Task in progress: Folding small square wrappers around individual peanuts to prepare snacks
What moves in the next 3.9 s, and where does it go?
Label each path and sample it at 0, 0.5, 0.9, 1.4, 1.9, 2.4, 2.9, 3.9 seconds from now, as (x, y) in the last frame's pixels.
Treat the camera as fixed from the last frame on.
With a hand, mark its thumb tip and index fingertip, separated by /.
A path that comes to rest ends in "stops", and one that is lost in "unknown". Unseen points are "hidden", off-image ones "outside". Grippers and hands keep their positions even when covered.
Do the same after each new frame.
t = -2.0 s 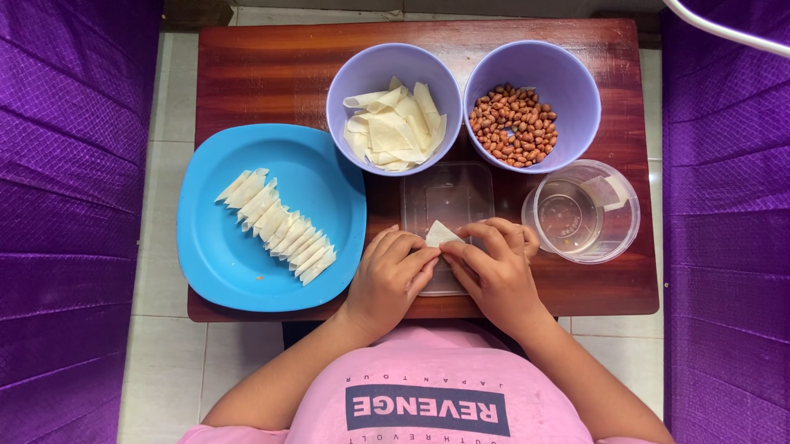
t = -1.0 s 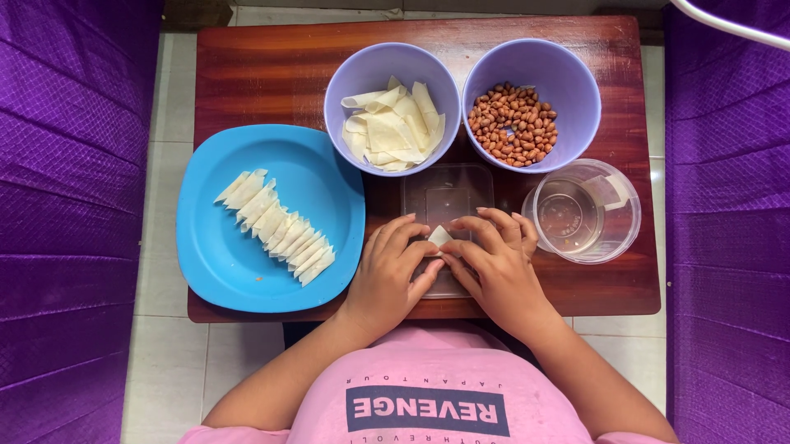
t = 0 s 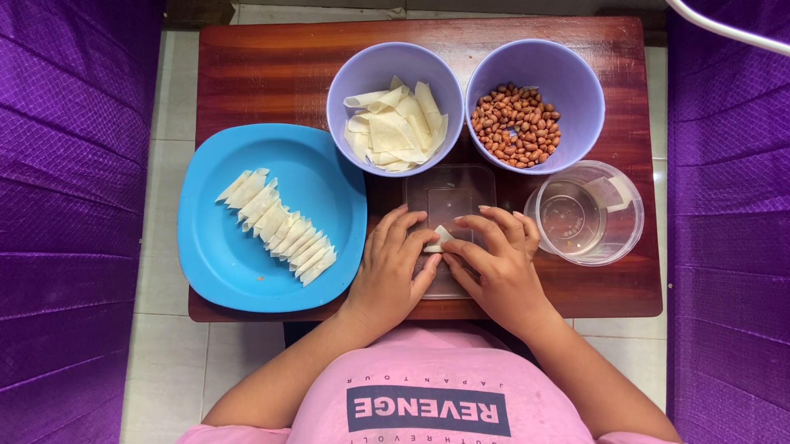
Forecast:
right hand: (447, 253)/(449, 248) (443, 252)/(446, 248) (449, 256)/(450, 247) (444, 251)/(447, 249) (444, 253)/(448, 249) (448, 249)/(449, 244) (528, 247)/(556, 246) (465, 257)/(452, 242)

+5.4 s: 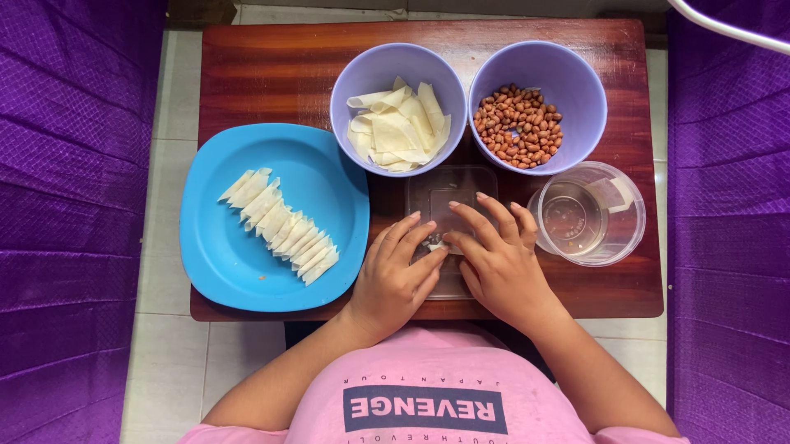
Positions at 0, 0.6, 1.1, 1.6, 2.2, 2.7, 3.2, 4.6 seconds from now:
right hand: (466, 254)/(449, 239) (446, 250)/(453, 244) (450, 257)/(451, 250) (448, 250)/(451, 247) (448, 251)/(450, 244) (450, 249)/(450, 243) (449, 248)/(451, 244) (455, 260)/(454, 238)

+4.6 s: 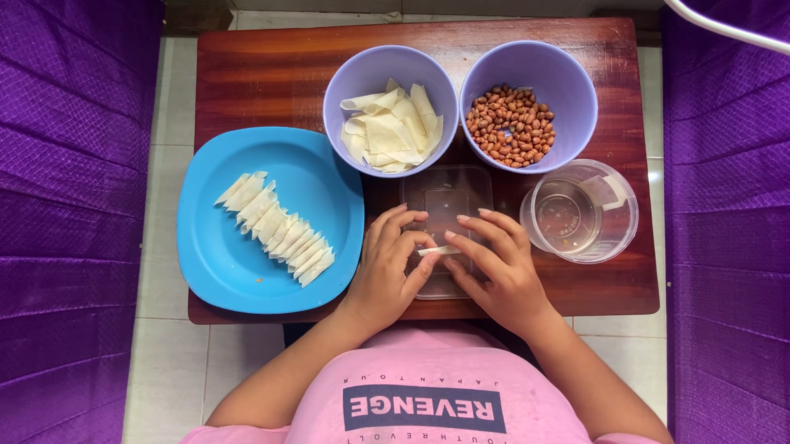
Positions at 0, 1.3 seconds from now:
small white square wrapper: (438, 250) (416, 273)
left hand: (437, 253)/(430, 249) (412, 281)/(415, 268)
right hand: (449, 259)/(447, 237) (424, 278)/(424, 267)

